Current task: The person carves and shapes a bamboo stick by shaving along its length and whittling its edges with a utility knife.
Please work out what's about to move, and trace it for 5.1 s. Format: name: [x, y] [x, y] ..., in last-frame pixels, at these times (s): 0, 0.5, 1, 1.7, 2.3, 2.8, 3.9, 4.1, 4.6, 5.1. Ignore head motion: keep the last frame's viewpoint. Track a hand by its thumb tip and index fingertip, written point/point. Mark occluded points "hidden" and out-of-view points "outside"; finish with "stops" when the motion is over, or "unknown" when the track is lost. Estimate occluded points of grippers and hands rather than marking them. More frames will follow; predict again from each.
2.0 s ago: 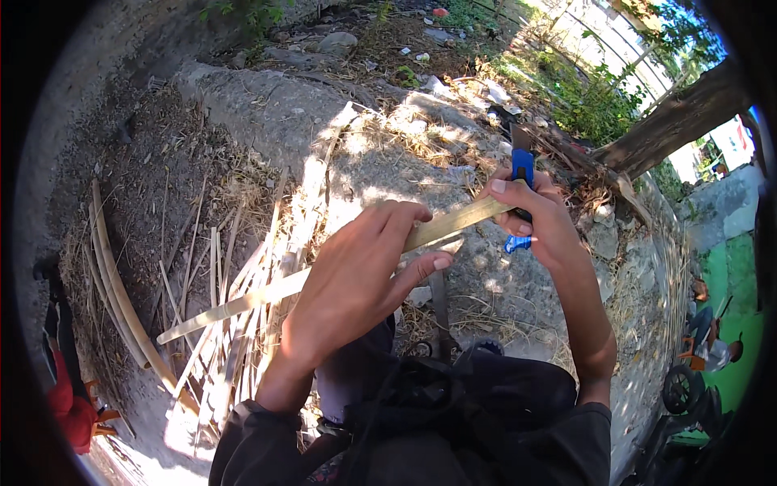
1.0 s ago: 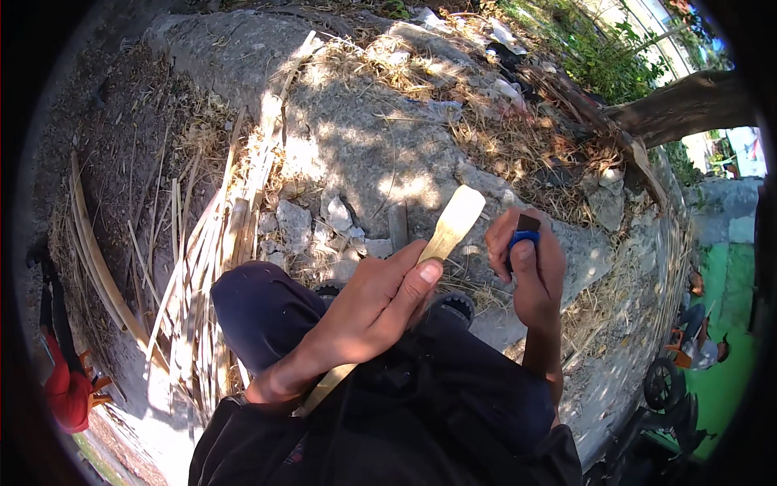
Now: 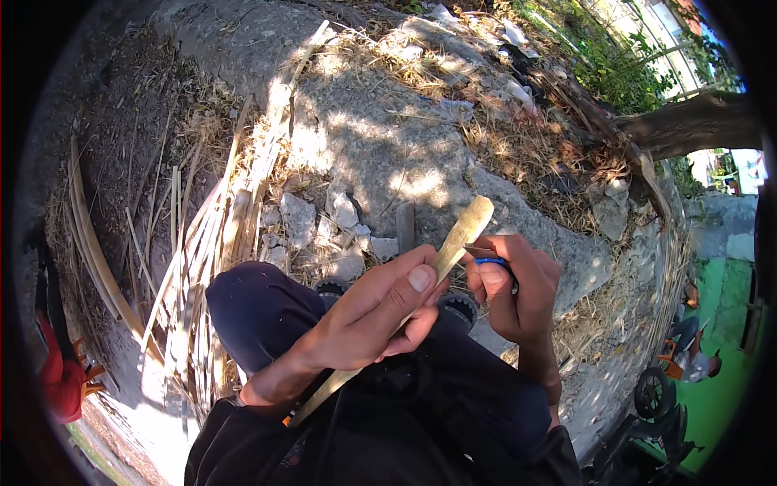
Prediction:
flat bamboo stick: [407, 298] [401, 313] [398, 293] [395, 295] [401, 275] [403, 269] [400, 267] [397, 263] [398, 263] [379, 284]
blue utility knife: [492, 261] [479, 266] [466, 257] [466, 256] [459, 256] [444, 252] [439, 252] [433, 251] [436, 247] [484, 236]
left hand: [424, 261]/[435, 303] [456, 307]/[467, 265] [438, 277]/[437, 265] [439, 271]/[425, 266] [436, 271]/[417, 260] [434, 270]/[406, 256] [430, 268]/[397, 260] [424, 266]/[390, 258] [426, 264]/[392, 259] [416, 245]/[404, 279]
right hand: [468, 265]/[470, 247] [460, 263]/[466, 243] [453, 256]/[453, 241] [451, 259]/[444, 236] [445, 259]/[441, 240] [435, 265]/[435, 246] [433, 265]/[433, 247] [431, 264]/[430, 250] [432, 258]/[426, 253] [464, 237]/[450, 219]

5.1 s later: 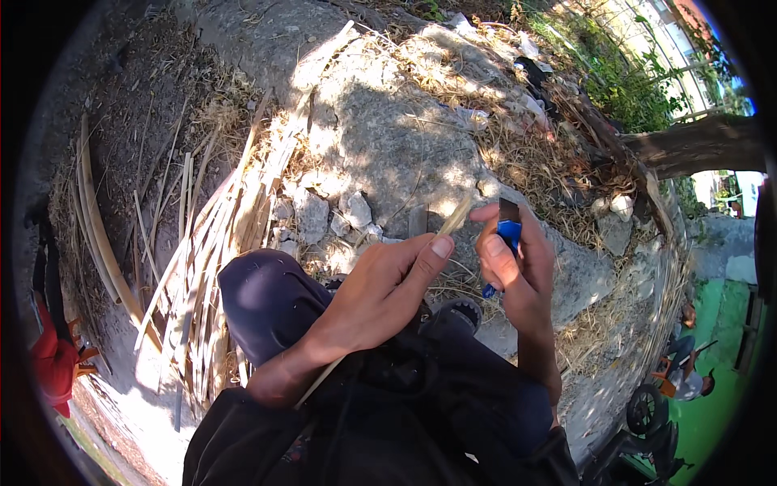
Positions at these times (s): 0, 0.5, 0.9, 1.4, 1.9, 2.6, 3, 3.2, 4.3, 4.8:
flat bamboo stick: [407, 277] [403, 303] [401, 310] [403, 312] [398, 316] [415, 295] [435, 228] [363, 126] outside outside
blue utility knife: [507, 237] [506, 237] [512, 237] [517, 237] [514, 238] [534, 228] [600, 233] [583, 236] [492, 239] [514, 195]
left hand: [446, 241]/[428, 274] [440, 230]/[435, 288] [445, 239]/[444, 244] [446, 246]/[446, 245] [440, 245]/[438, 240] [461, 288]/[447, 261] [453, 248]/[427, 234] [447, 171]/[422, 157] [457, 98]/[467, 92] [498, 125]/[527, 104]
right hand: [490, 237]/[476, 220] [474, 231]/[468, 216] [477, 235]/[479, 231] [477, 237]/[482, 234] [474, 236]/[479, 231] [515, 212]/[503, 221] [594, 216]/[585, 217] [568, 220]/[562, 211] [477, 233]/[467, 217] [517, 205]/[514, 198]

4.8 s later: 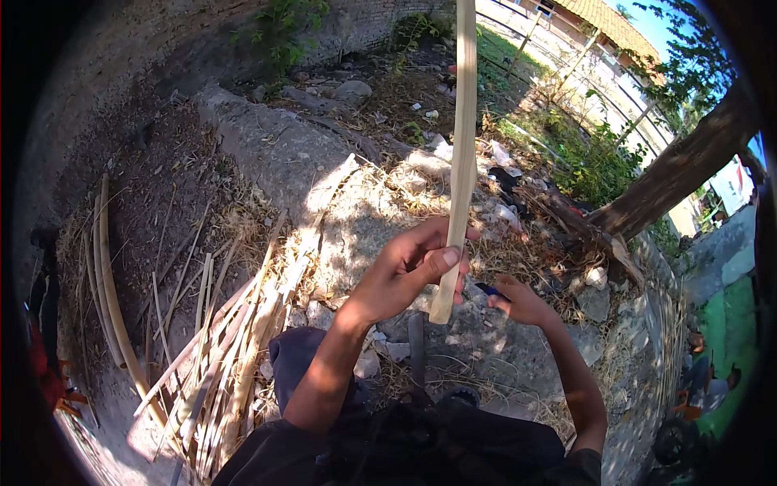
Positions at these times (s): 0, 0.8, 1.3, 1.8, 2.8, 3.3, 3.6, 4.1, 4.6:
flat bamboo stick: [464, 146] [516, 190] [471, 191] [492, 210] [365, 279] [460, 265] [456, 248] [407, 225] [444, 266]
blue utility knife: [493, 293] [538, 212] [524, 234] [538, 230] [498, 258] [530, 276] [527, 266] [538, 243] [517, 262]
left hand: [460, 253]/[477, 236] [495, 292]/[494, 277] [459, 264]/[454, 260] [471, 286]/[461, 273] [359, 240]/[385, 265] [488, 348]/[484, 315] [464, 264]/[452, 246] [419, 237]/[406, 228] [446, 279]/[450, 291]
right hand: [495, 300]/[494, 295] [516, 209]/[526, 201] [530, 223]/[514, 241] [524, 231]/[502, 224] [478, 253]/[473, 233] [506, 247]/[501, 236] [499, 239]/[490, 232] [533, 246]/[509, 245] [492, 284]/[508, 248]

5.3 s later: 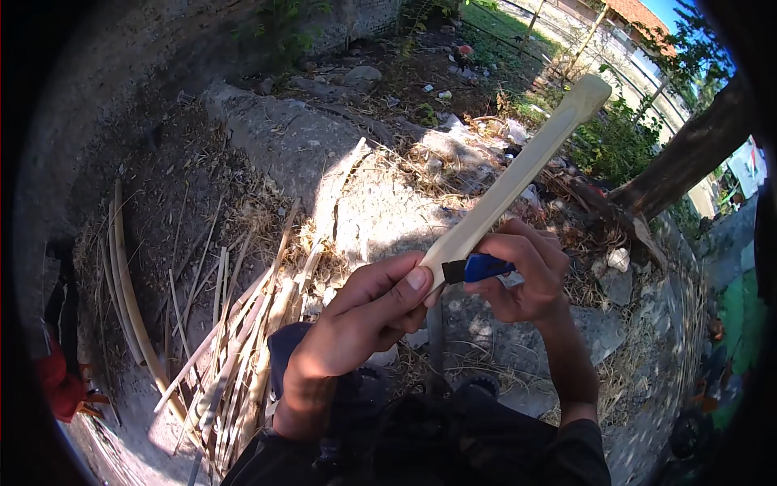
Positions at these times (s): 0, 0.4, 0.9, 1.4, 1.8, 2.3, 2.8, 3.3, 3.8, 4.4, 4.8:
flat bamboo stick: [439, 258] [446, 262] [444, 264] [446, 261] [445, 265] [442, 264] [443, 269] [443, 273] stops
blue utility knife: [484, 266] [501, 262] [530, 240] [503, 256] [497, 266] [497, 263] [500, 268] [525, 248] [511, 261] [515, 252] [574, 208]
left hand: [422, 266]/[435, 298] [430, 268]/[439, 305] [431, 270]/[438, 308] [437, 269]/[441, 306] [432, 267]/[435, 312] [427, 266]/[434, 313] [424, 271]/[424, 320] [423, 278]/[420, 326] [455, 310]/[449, 300] [447, 298]/[439, 293] [454, 296]/[440, 297]
right hand: [455, 285]/[476, 247] [465, 279]/[490, 243] [486, 252]/[510, 223] [470, 274]/[491, 237] [468, 277]/[488, 241] [463, 279]/[484, 244] [472, 277]/[489, 241] [484, 259]/[508, 227] [476, 271]/[501, 237] [484, 264]/[505, 231] [540, 208]/[562, 182]

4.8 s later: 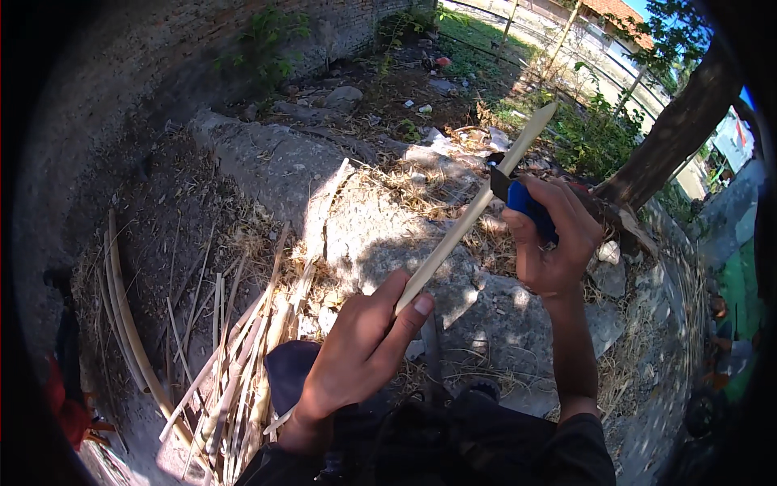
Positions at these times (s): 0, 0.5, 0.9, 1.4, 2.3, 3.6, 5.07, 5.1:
flat bamboo stick: [416, 282] [424, 275] [415, 263] [360, 295] [344, 152] [371, 165] [541, 168] [541, 168]
blue utility knife: [527, 203] [551, 184] [565, 179] [511, 228] [424, 264] [465, 327] stops
left hand: [428, 299]/[417, 301] [425, 294]/[412, 301] [416, 284]/[401, 298] [410, 281]/[390, 283] [384, 223]/[378, 191] [353, 215]/[374, 274] [435, 280]/[440, 313] [435, 279]/[440, 310]
right hand: [502, 208]/[522, 181] [524, 186]/[545, 162] [560, 179]/[531, 169] [483, 234]/[486, 202] [410, 252]/[392, 256] [439, 235]/[422, 239] [586, 110]/[575, 137] [589, 110]/[579, 138]

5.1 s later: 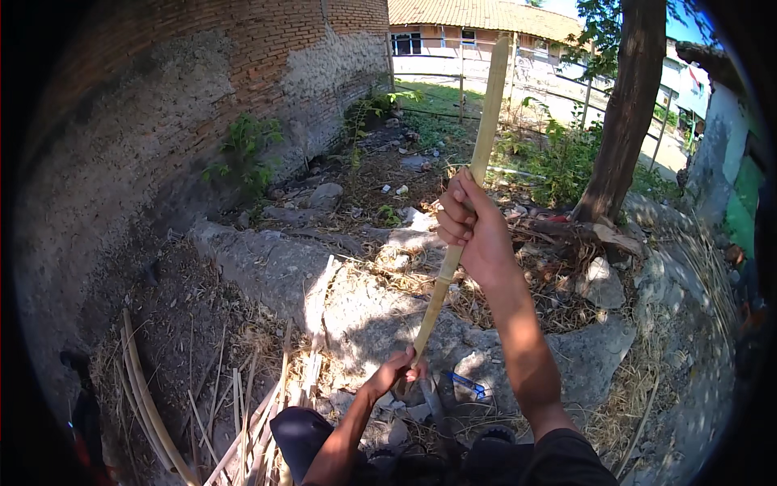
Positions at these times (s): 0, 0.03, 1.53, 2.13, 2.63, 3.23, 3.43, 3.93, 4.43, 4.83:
flat bamboo stick: [461, 231] [462, 231] [448, 250] [450, 265] [395, 265] [371, 280] [366, 284] [369, 281] [375, 277] [377, 278]
blue utility knife: [466, 384] [466, 384] [466, 384] [466, 384] [466, 384] [477, 388] [468, 384] [471, 365] [420, 242] [363, 301]
left hand: [409, 345]/[423, 373] [410, 345]/[423, 371] [410, 343]/[407, 350] [425, 340]/[415, 345] [370, 326]/[392, 354] [341, 322]/[369, 362] [339, 324]/[368, 366] [346, 323]/[373, 359] [350, 321]/[382, 356] [352, 325]/[384, 361]
right hand: [466, 173]/[460, 201] [468, 171]/[463, 200] [458, 178]/[461, 213] [490, 168]/[488, 205] [453, 257]/[441, 250] [468, 381]/[475, 364] [467, 388]/[474, 373] [476, 373]/[478, 369] [447, 244]/[451, 244] [408, 303]/[381, 280]

